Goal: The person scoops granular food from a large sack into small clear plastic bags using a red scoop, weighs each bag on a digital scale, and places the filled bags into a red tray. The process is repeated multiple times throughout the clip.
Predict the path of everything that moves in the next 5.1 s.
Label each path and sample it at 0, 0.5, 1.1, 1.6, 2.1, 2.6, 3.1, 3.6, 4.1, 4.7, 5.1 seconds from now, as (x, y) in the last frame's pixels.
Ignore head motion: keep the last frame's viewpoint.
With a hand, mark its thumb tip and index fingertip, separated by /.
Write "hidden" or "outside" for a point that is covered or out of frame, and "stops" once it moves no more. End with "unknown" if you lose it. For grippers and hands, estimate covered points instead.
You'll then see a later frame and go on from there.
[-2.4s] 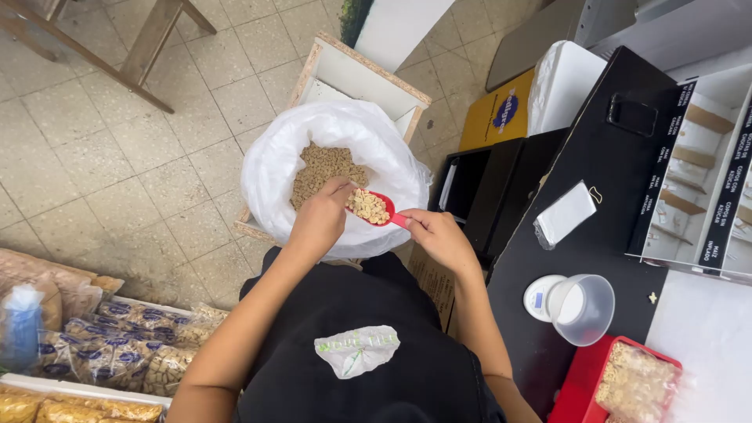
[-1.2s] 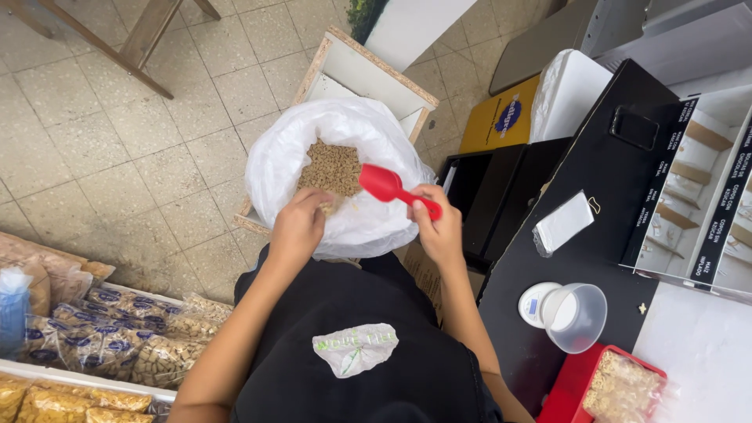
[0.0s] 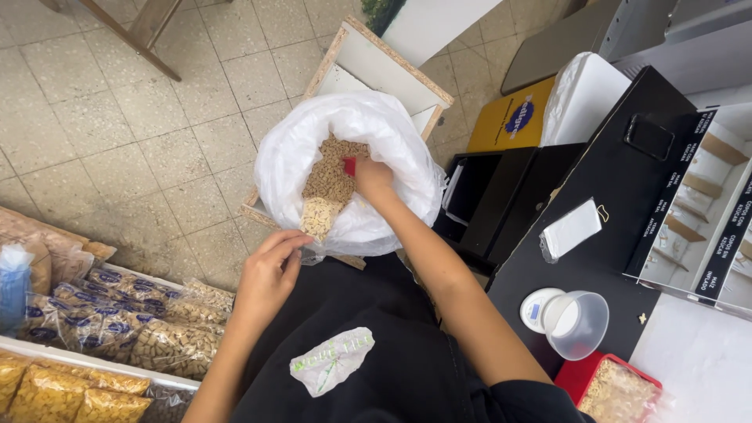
red plastic scoop: (350, 166) (339, 172) (326, 171) (355, 187) (370, 189) (379, 188) (377, 213) (374, 213) (394, 192) (341, 165) (345, 166)
small clear plastic bag: (317, 220) (319, 218) (322, 221) (324, 219) (330, 218) (333, 214) (342, 207) (348, 202) (344, 197) (318, 213) (327, 208)
left hand: (298, 253)/(313, 241) (301, 255)/(315, 232) (306, 257)/(325, 234) (308, 247)/(325, 223) (313, 237)/(334, 214) (323, 224)/(340, 201) (336, 202)/(352, 189) (341, 205)/(360, 191) (335, 204)/(354, 188) (299, 229)/(322, 212) (314, 230)/(338, 218)
right hand: (360, 172)/(362, 164) (347, 173)/(346, 171) (337, 173)/(331, 169) (376, 200)/(369, 192) (392, 203)/(385, 193) (403, 206)/(396, 193) (412, 237)/(398, 222) (387, 254)/(392, 237) (415, 211)/(414, 203) (356, 182)/(346, 179) (363, 194)/(357, 168)

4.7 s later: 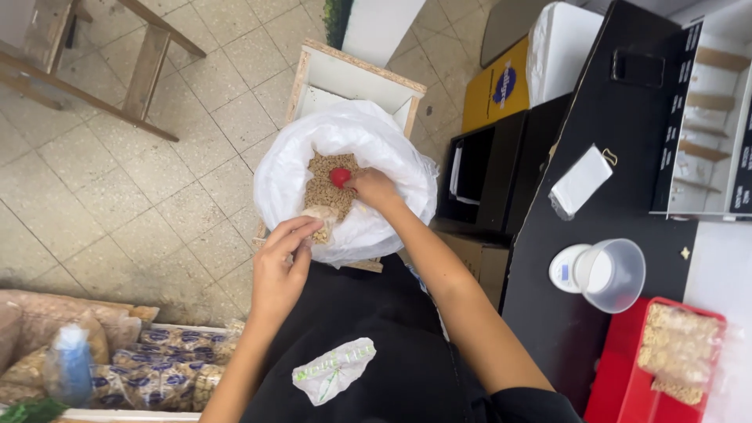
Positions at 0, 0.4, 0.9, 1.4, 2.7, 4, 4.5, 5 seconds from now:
small clear plastic bag: (318, 224) (325, 218) (441, 267) (533, 315) (654, 335) (639, 287) (640, 285) (651, 286)
left hand: (305, 243)/(321, 223) (319, 242)/(338, 225) (452, 273)/(477, 272) (573, 340)/(598, 296) (688, 349)/(693, 354) (618, 278)/(648, 279) (616, 278)/(649, 276) (630, 241)/(655, 222)
right hand: (356, 190)/(347, 189) (363, 198)/(351, 176) (407, 277)/(401, 233) (516, 315)/(531, 292) (619, 322)/(639, 326) (625, 287)/(657, 285) (621, 288)/(658, 286) (644, 329)/(677, 336)

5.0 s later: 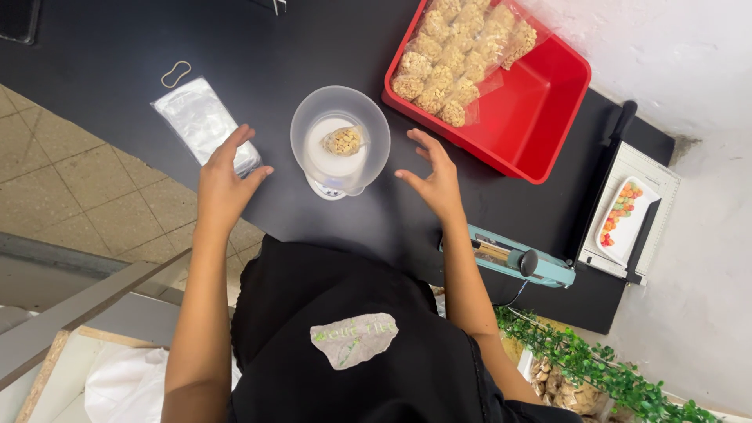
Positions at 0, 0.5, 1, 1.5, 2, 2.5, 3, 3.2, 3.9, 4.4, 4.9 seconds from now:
small clear plastic bag: (343, 142) (343, 142) (340, 142) (486, 54) (532, 57) (512, 60) stops
stack of empty plastic bags: (204, 126) (204, 126) (204, 126) (204, 126) (204, 126) (204, 126) (211, 131) (210, 135) (219, 160) (214, 160) (215, 168)
left hand: (270, 170)/(245, 127) (281, 178)/(269, 146) (274, 193)/(267, 172) (272, 189)/(272, 170) (260, 190)/(256, 175) (257, 193)/(254, 177) (258, 199)/(251, 179) (252, 206)/(248, 187) (253, 214)/(260, 197) (253, 217)/(257, 197) (255, 217)/(238, 189)
right hand: (394, 172)/(413, 131) (356, 167)/(367, 124) (342, 152)/(349, 147) (511, 53)/(513, 50) (550, 52)/(551, 53) (527, 50)/(530, 49) outside (461, 83)/(454, 64) (265, 202)/(263, 198) (256, 198)/(267, 203) (263, 200)/(272, 205)

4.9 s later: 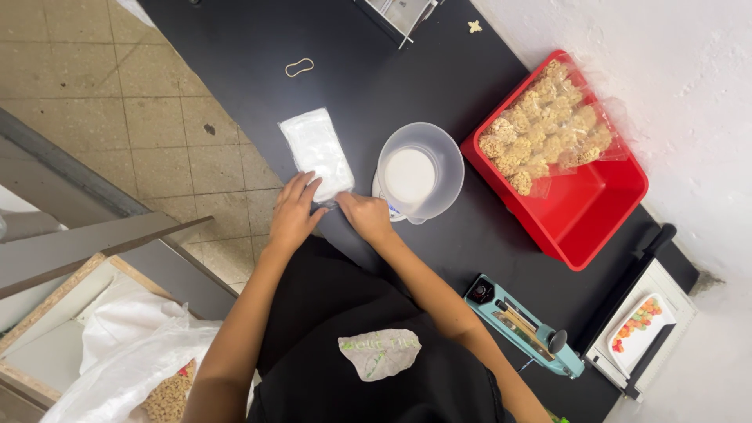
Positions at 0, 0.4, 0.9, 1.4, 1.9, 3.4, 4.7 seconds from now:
small clear plastic bag: hidden (333, 198) (339, 204) (353, 215) (359, 216) outside outside
stack of empty plastic bags: (317, 155) (318, 156) (318, 156) (318, 151) (306, 114) (298, 138) (298, 138)
left hand: (324, 210)/(320, 180) (323, 206)/(318, 178) (323, 206)/(315, 179) (326, 199)/(316, 173) (319, 163)/(303, 134) outside outside
right hand: (340, 197)/(344, 204) (340, 208)/(349, 212) (339, 227)/(352, 224) (361, 242)/(371, 240) (408, 219)/(405, 223) outside outside

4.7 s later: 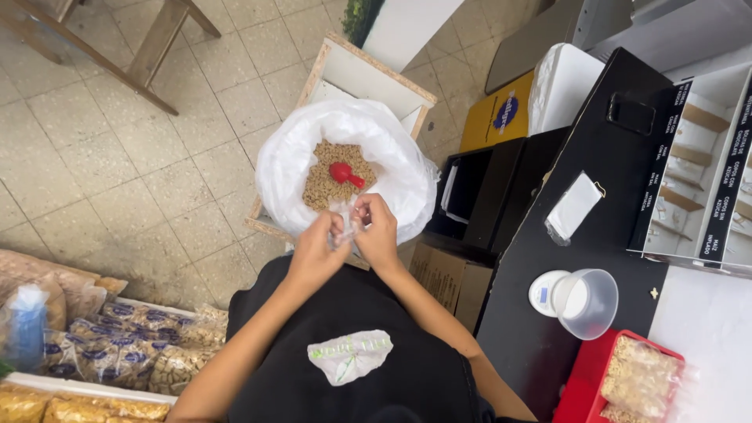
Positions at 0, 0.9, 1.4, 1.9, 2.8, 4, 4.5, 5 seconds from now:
small clear plastic bag: (343, 222) (356, 215) (347, 207) (355, 218) (344, 212) (349, 204) (332, 225) (323, 230)
left hand: (347, 243)/(340, 231) (351, 223)/(353, 215) (338, 200)/(332, 194) (343, 211)/(350, 204) (331, 217)/(333, 201) (334, 217)/(338, 219) (327, 225)/(333, 224) (308, 231)/(316, 231)
right hand: (354, 212)/(357, 208) (362, 202)/(365, 195) (353, 207)/(362, 203) (354, 201)/(348, 188) (355, 216)/(360, 210) (358, 213)/(359, 209) (343, 228)/(337, 229) (355, 192)/(351, 186)

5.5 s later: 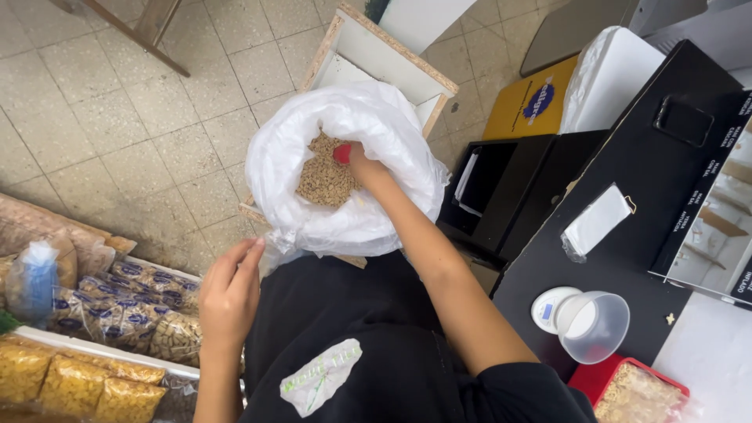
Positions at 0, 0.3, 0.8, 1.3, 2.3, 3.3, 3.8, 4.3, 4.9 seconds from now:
red plastic scoop: (343, 154) (333, 158) (313, 165) (323, 186) (368, 190) (361, 201) (357, 201) (357, 200) (365, 208)
small clear plastic bag: (278, 244) (270, 249) (273, 256) (275, 255) (319, 206) (330, 192) (341, 194) (342, 191) (335, 193)
left hand: (249, 258)/(261, 244) (247, 262)/(255, 252) (249, 265)/(259, 256) (249, 265)/(261, 252) (302, 208)/(312, 190) (320, 193)/(330, 174) (330, 195)/(342, 177) (333, 192)/(344, 177) (326, 201)/(339, 179)
right hand: (355, 153)/(353, 149) (350, 139)/(348, 135) (314, 158)/(316, 164) (335, 178)/(326, 177) (380, 212)/(376, 189) (377, 223)/(373, 200) (373, 223)/(367, 192) (371, 212)/(370, 200) (380, 224)/(385, 215)

